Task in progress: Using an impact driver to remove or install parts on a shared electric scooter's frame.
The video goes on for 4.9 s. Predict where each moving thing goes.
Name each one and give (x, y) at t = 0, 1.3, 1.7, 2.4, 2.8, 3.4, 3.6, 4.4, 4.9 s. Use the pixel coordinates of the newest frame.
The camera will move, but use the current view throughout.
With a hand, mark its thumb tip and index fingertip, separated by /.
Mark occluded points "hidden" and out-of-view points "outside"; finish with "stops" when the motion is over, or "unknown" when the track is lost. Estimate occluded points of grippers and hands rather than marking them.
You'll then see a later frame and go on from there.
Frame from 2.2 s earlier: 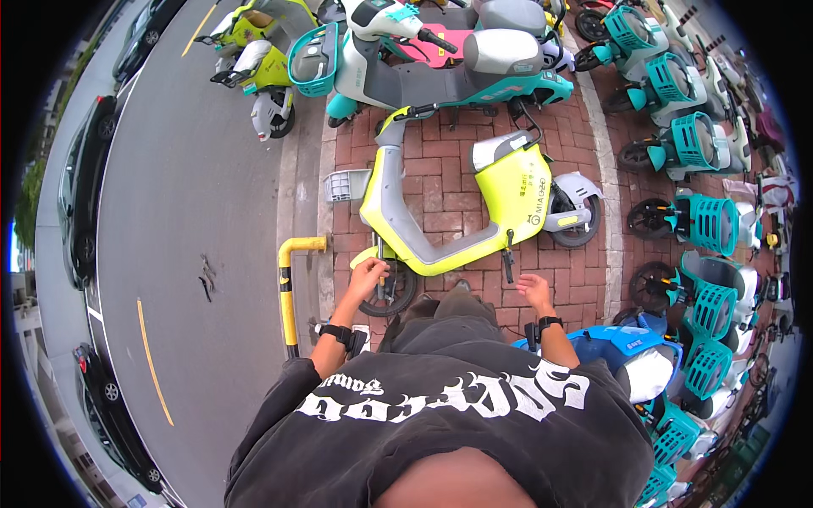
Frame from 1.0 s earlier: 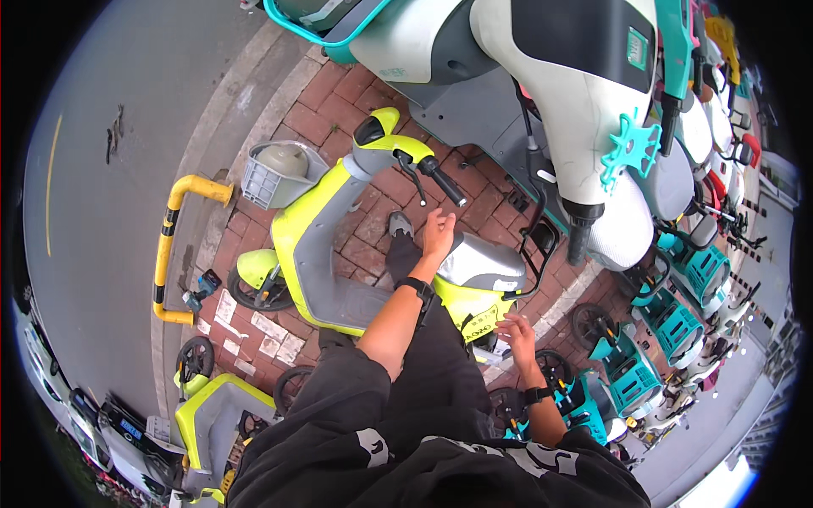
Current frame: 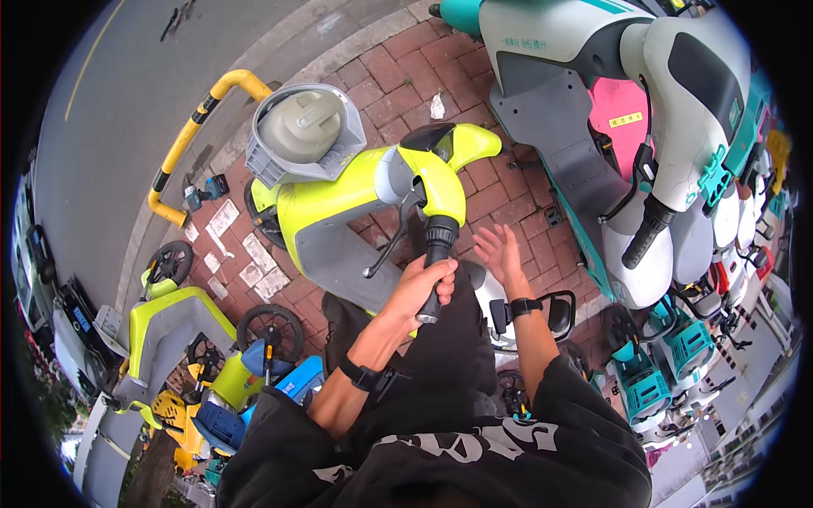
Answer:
lime-green and grey electric scooter: (349, 248) (360, 265) (366, 227) (320, 256) (338, 278) (347, 237) (350, 241) (365, 237) (386, 225)
left hand: (454, 264)/(449, 267) (260, 458)/(255, 448) (231, 435)/(186, 411) (151, 356)/(137, 351) (162, 369)/(146, 360) (181, 374)/(165, 363) (182, 375)/(165, 361) (183, 374)/(168, 359) (302, 412)/(274, 400)
right hand: (506, 226)/(494, 225) (513, 323)/(513, 333) (524, 299)/(519, 303) (450, 341)/(444, 332) (440, 366)/(420, 346) (454, 431)/(436, 422) (459, 431)/(439, 426) (497, 414)/(480, 412) (595, 369)/(588, 372)

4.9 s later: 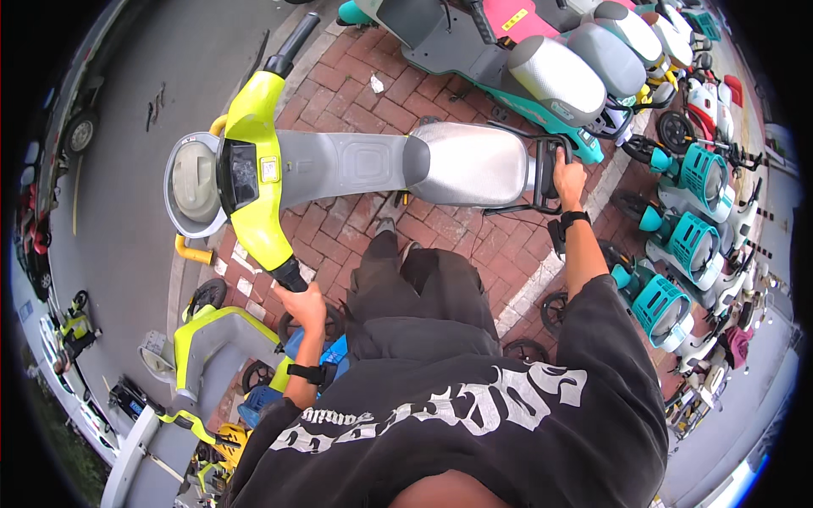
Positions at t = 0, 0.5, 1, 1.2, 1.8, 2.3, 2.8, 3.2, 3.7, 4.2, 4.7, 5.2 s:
lime-green and grey electric scooter: (358, 163) (385, 157) (405, 155) (398, 163) (413, 156) (460, 161) (454, 148) (447, 151) (430, 102) (435, 107) (429, 111) (429, 111)
left hand: (309, 284)/(281, 278) (390, 198)/(336, 216) (446, 209)/(399, 233) (439, 256)/(400, 274) (400, 282)/(364, 285) (357, 229)/(337, 181) (356, 212)/(343, 173) (317, 215)/(307, 190) (361, 170)/(340, 157) (430, 164)/(399, 166) (498, 213)/(459, 199) (470, 350)/(460, 344)
right hand: (560, 148)/(567, 167) (576, 127)/(589, 138) (601, 171)/(608, 178) (594, 207)/(595, 212) (568, 298)/(564, 300) (593, 291)/(592, 294) (598, 266)/(587, 274) (583, 275)/(574, 279) (605, 194)/(597, 200) (597, 213)/(601, 213) (591, 178)/(585, 164) (475, 185)/(469, 183)

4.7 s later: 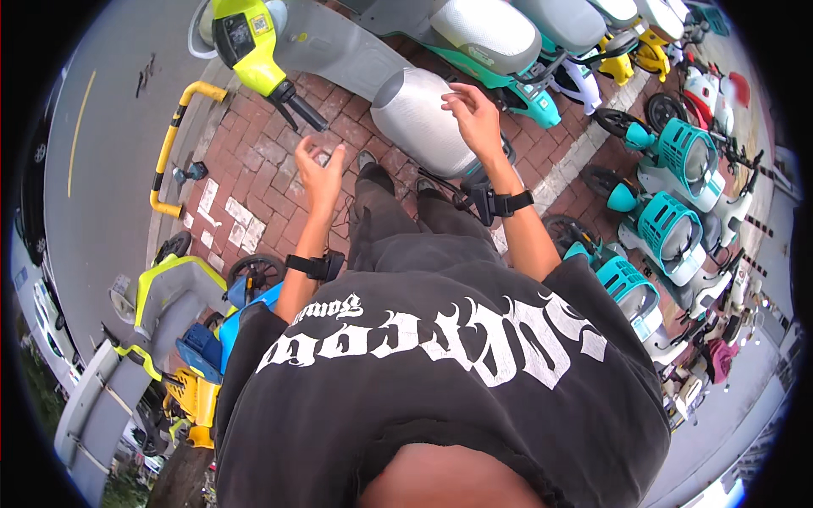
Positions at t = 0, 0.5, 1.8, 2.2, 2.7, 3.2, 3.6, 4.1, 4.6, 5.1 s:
blue electric scooter with silver seat: (235, 328) (235, 328) (235, 328) (235, 328) (235, 328) (235, 328) (288, 379) (293, 365) (291, 355) (291, 365)
left hand: (342, 148)/(307, 138) (350, 299)/(343, 292) (385, 291)/(381, 287) (350, 333)/(353, 320) (335, 406)/(339, 394) (329, 410)/(326, 400) (308, 441)/(305, 436) (255, 455)/(252, 453) (273, 426)/(270, 424) (272, 427)/(271, 425)
right hand: (451, 101)/(450, 89) (342, 127)/(340, 126) (291, 249)/(296, 250) (288, 342)/(294, 342) (299, 429)/(300, 425) (252, 438)/(252, 435) (246, 410)/(233, 410) (245, 403)/(237, 401) (259, 421)/(241, 421) (365, 442)/(362, 435)

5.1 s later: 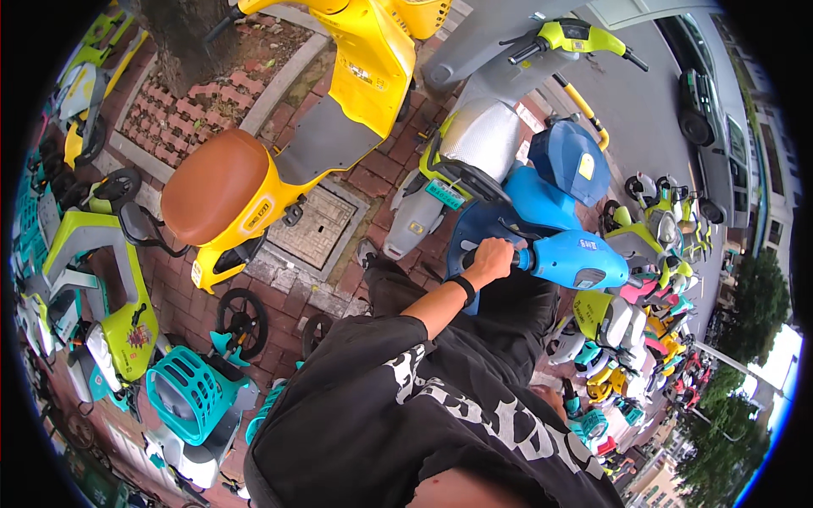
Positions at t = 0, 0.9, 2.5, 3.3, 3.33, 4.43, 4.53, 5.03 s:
blue electric scooter with silver seat: (489, 254) (481, 261) (483, 251) (513, 233) (516, 234) (539, 230) (537, 228) (527, 226)
left hand: (503, 263)/(502, 258) (497, 256)/(490, 245) (592, 195)/(594, 188) (661, 199)/(666, 213) (662, 202)/(667, 215) (671, 202)/(674, 206) (670, 194)/(673, 197) (658, 169)/(662, 173)
right hand: (531, 397)/(531, 388) (442, 398)/(436, 399) (458, 404)/(452, 406) (488, 379)/(482, 380) (490, 380)/(484, 381) (517, 361)/(508, 366) (513, 360)/(505, 364) (507, 356)/(502, 355)

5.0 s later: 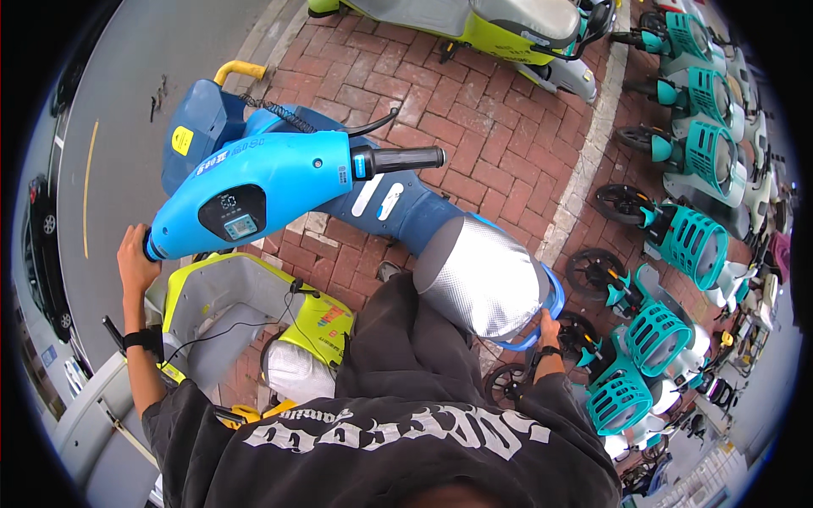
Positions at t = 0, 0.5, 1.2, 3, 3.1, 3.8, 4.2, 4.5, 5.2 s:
blue electric scooter with silver seat: (377, 199) (370, 208) (370, 212) (368, 160) (371, 160) (408, 143) (423, 119) (421, 108) (403, 42)
left hand: (154, 250)/(150, 232) (230, 335)/(218, 330) (245, 343)/(234, 338) (346, 326)/(313, 329) (347, 331)/(314, 332) (294, 274)/(283, 268) (260, 154)/(251, 126) (233, 133)/(226, 105) (279, 75)/(262, 63)
right hand: (543, 311)/(539, 319) (541, 306)/(541, 307) (539, 301)/(540, 303) (574, 179)/(576, 184) (576, 186)/(578, 191) (551, 302)/(550, 306) (562, 269)/(562, 274) (560, 265)/(559, 269) (586, 100)/(588, 103)

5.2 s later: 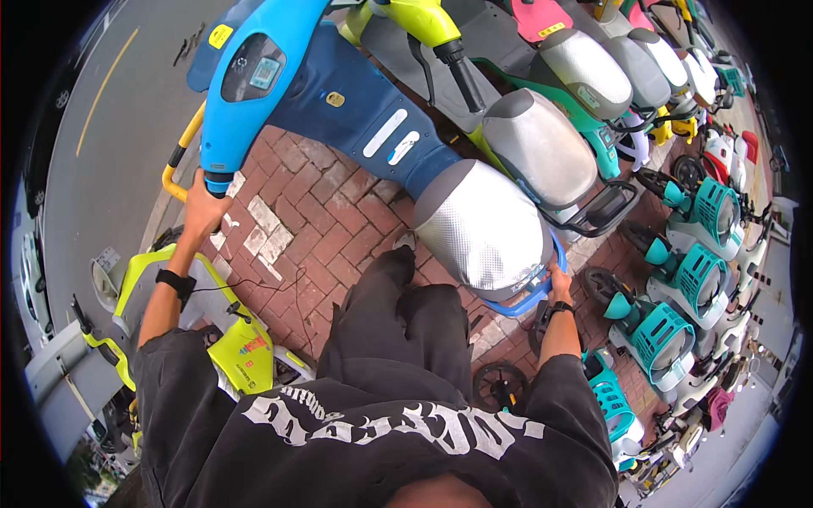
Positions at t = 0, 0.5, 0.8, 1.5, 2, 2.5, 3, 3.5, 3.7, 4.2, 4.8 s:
blue electric scooter with silver seat: (387, 137) (397, 142) (391, 149) (365, 181) stops
left hand: (225, 193)/(215, 168) (273, 205)/(244, 191) (272, 208)/(244, 196) (375, 466)/(373, 464) (409, 475)/(409, 470) (349, 491)/(349, 488) (299, 489)/(301, 485) (224, 454)/(225, 451) (214, 443)/(215, 437) (160, 380)/(161, 375) (159, 377)/(160, 381)
right hand: (549, 264)/(548, 268) (544, 267)/(541, 272) (539, 272)/(537, 277) (437, 300)/(441, 294) (371, 410)/(376, 402) (331, 429)/(336, 426) (265, 453)/(266, 448) (359, 484)/(360, 479) (349, 487)/(349, 484) (284, 464)/(287, 457) (247, 446)/(257, 441)

